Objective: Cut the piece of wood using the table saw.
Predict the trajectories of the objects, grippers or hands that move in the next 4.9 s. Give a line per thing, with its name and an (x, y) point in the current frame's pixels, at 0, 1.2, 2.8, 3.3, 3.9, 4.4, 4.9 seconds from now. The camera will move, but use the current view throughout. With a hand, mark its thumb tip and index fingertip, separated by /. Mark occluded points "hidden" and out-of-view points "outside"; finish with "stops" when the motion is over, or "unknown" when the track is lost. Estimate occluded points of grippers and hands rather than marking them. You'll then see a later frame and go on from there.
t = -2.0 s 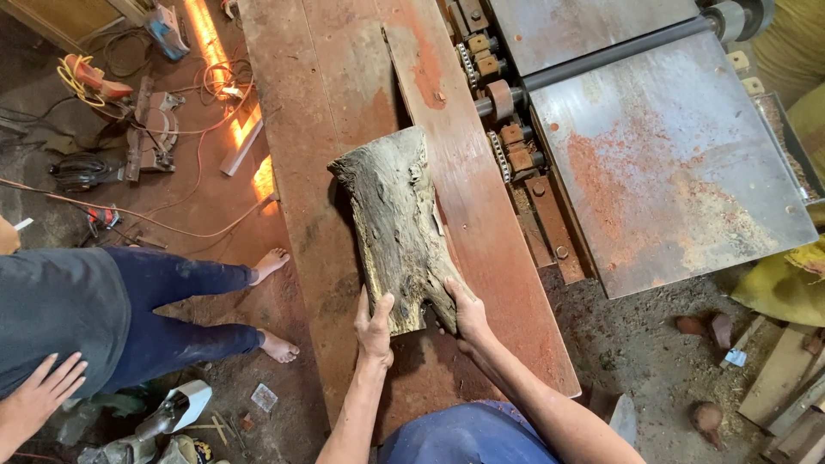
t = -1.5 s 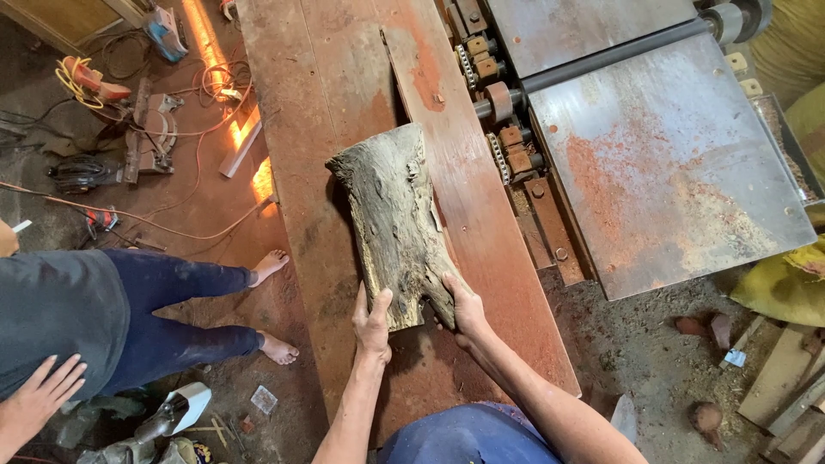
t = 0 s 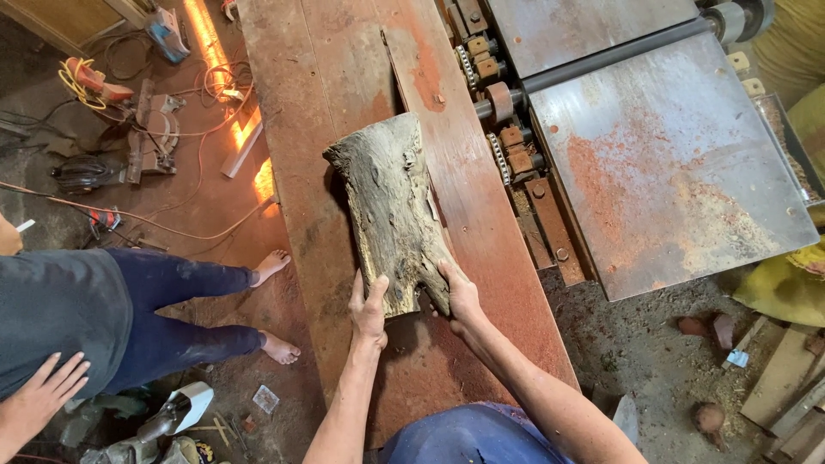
forked grey log with red heartwood: (391, 214) (389, 206) hidden (403, 353) (431, 354) (517, 324) (500, 264)
small red wood offcut: hidden hidden (443, 139) (498, 220) hidden hidden hidden
right hand: (439, 260)/(437, 276) (435, 251)/(434, 276) (470, 141)/(468, 130) (534, 206)/(518, 189) (591, 390)/(584, 368) (556, 373)/(560, 366) (538, 307)/(542, 301)

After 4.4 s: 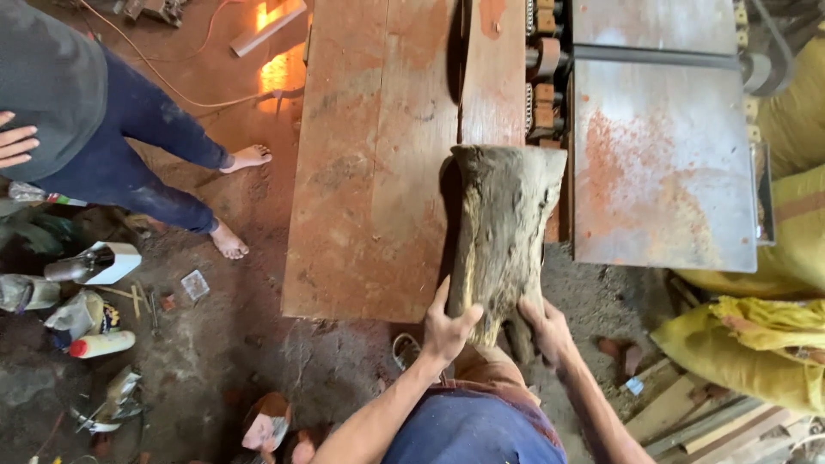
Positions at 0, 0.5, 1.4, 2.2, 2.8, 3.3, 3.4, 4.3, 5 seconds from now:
forked grey log with red heartwood: (503, 245) (505, 191) (508, 176) (506, 161) (511, 147) (511, 143) (511, 141) (511, 130) (511, 125)
left hand: (480, 307)/(448, 275) (493, 267)/(458, 247) (506, 249)/(455, 233) (504, 229)/(455, 219) (505, 215)/(456, 208) (505, 210)/(457, 203) (505, 208)/(457, 202) (506, 197)/(458, 194) (507, 191)/(458, 189)
right hand: (521, 298)/(522, 300) (528, 236)/(528, 239) (536, 227)/(530, 229) (535, 210)/(529, 215) (536, 198)/(532, 205) (536, 192)/(534, 198) (536, 191)/(533, 198) (537, 182)/(535, 189) (537, 175)/(533, 185)

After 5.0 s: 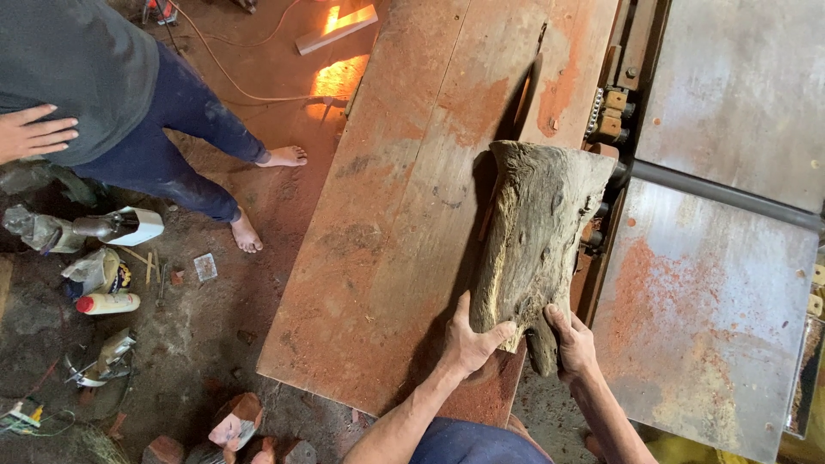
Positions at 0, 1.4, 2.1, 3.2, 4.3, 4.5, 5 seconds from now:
forked grey log with red heartwood: (538, 245) (540, 234) (545, 227) (544, 219) (514, 353) (502, 385) (479, 426)
left hand: (511, 326)/(465, 292) (515, 313)/(465, 287) (521, 304)/(473, 281) (516, 288)/(482, 278) (448, 402)/(446, 383) (439, 320)/(433, 278) (407, 377)/(397, 346)
right hand: (551, 308)/(546, 307) (553, 297)/(551, 295) (557, 282)/(556, 287) (558, 274)/(556, 282) (536, 420)/(534, 403) outside/(526, 437) outside

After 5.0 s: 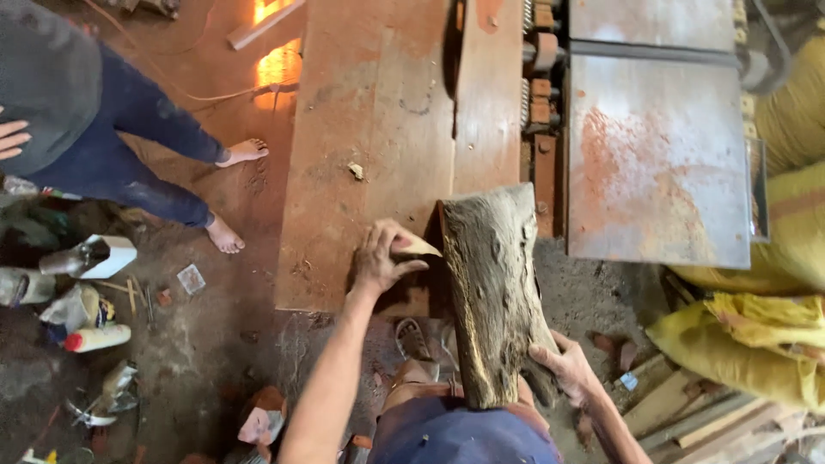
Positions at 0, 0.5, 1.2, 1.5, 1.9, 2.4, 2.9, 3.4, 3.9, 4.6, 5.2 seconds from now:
forked grey log with red heartwood: (494, 294) (494, 282) (449, 271) (443, 271) (459, 279) (462, 276) (492, 232) (475, 236) (477, 201) (490, 163) (493, 181)
pale pointed wood offcut: (415, 244) (583, 317) hidden hidden hidden hidden hidden hidden hidden hidden hidden
left hand: (418, 255)/(402, 236) (529, 335)/(545, 343) (448, 348)/(392, 310) (471, 381)/(427, 319) (479, 388)/(433, 317) (433, 343)/(417, 320) (463, 311)/(448, 314) (449, 337)/(465, 331) (483, 293)/(482, 298) (513, 290)/(460, 224) (522, 295)/(469, 230)
right hand: (533, 348)/(529, 335) (532, 342)/(524, 329) (466, 334)/(459, 330) (448, 322)/(418, 322) (462, 324)/(424, 330) (480, 348)/(451, 347) (512, 311)/(504, 319) (515, 316)/(505, 324) (485, 276)/(487, 266) (493, 241)/(493, 230) (501, 257)/(494, 244)

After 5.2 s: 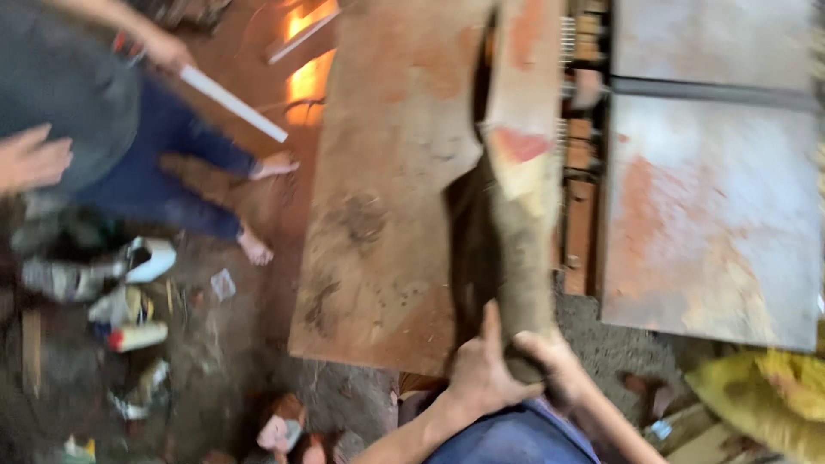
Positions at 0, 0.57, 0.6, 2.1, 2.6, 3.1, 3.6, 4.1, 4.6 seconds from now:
forked grey log with red heartwood: (516, 251) (526, 227) (527, 224) (515, 219) (520, 211) (520, 206) (521, 200) (522, 188) (519, 186)
left hand: (541, 382)/(488, 301) (548, 358)/(494, 278) (548, 359)/(495, 278) (534, 336)/(490, 269) (533, 328)/(493, 263) (535, 324)/(494, 256) (539, 321)/(493, 255) (546, 313)/(495, 263) (544, 308)/(500, 260)
right hand: (520, 339)/(515, 316) (557, 317)/(541, 333) (557, 316)/(540, 330) (521, 294)/(519, 278) (523, 285)/(520, 270) (524, 279)/(523, 264) (524, 272)/(523, 259) (524, 266)/(523, 262) (527, 254)/(524, 263)

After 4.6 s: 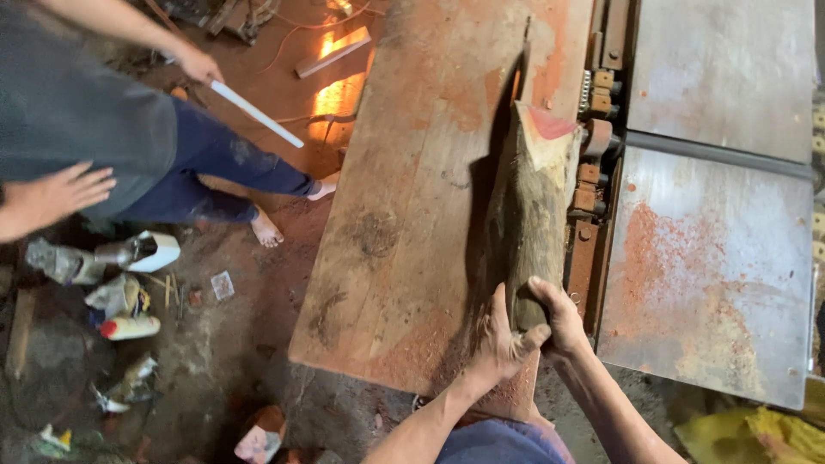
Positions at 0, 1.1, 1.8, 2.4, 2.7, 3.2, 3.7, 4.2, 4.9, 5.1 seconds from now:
forked grey log with red heartwood: (532, 217) (536, 197) (536, 190) (533, 180) (535, 176) (536, 172) (532, 185) (527, 226) (537, 174) (535, 171)
left hand: (545, 332)/(506, 284) (557, 296)/(515, 286) (566, 281)/(524, 266) (564, 269)/(523, 258) (563, 267)/(522, 256) (566, 253)/(516, 246) (567, 278)/(516, 267) (548, 340)/(510, 314) (562, 268)/(517, 254) (564, 264)/(523, 250)
right hand: (532, 281)/(528, 290) (531, 259)/(518, 269) (533, 243)/(525, 254) (539, 230)/(532, 244) (540, 228)/(535, 241) (539, 222)/(534, 235) (545, 237)/(535, 246) (537, 298)/(524, 312) (541, 222)/(534, 235) (535, 218)/(530, 232)

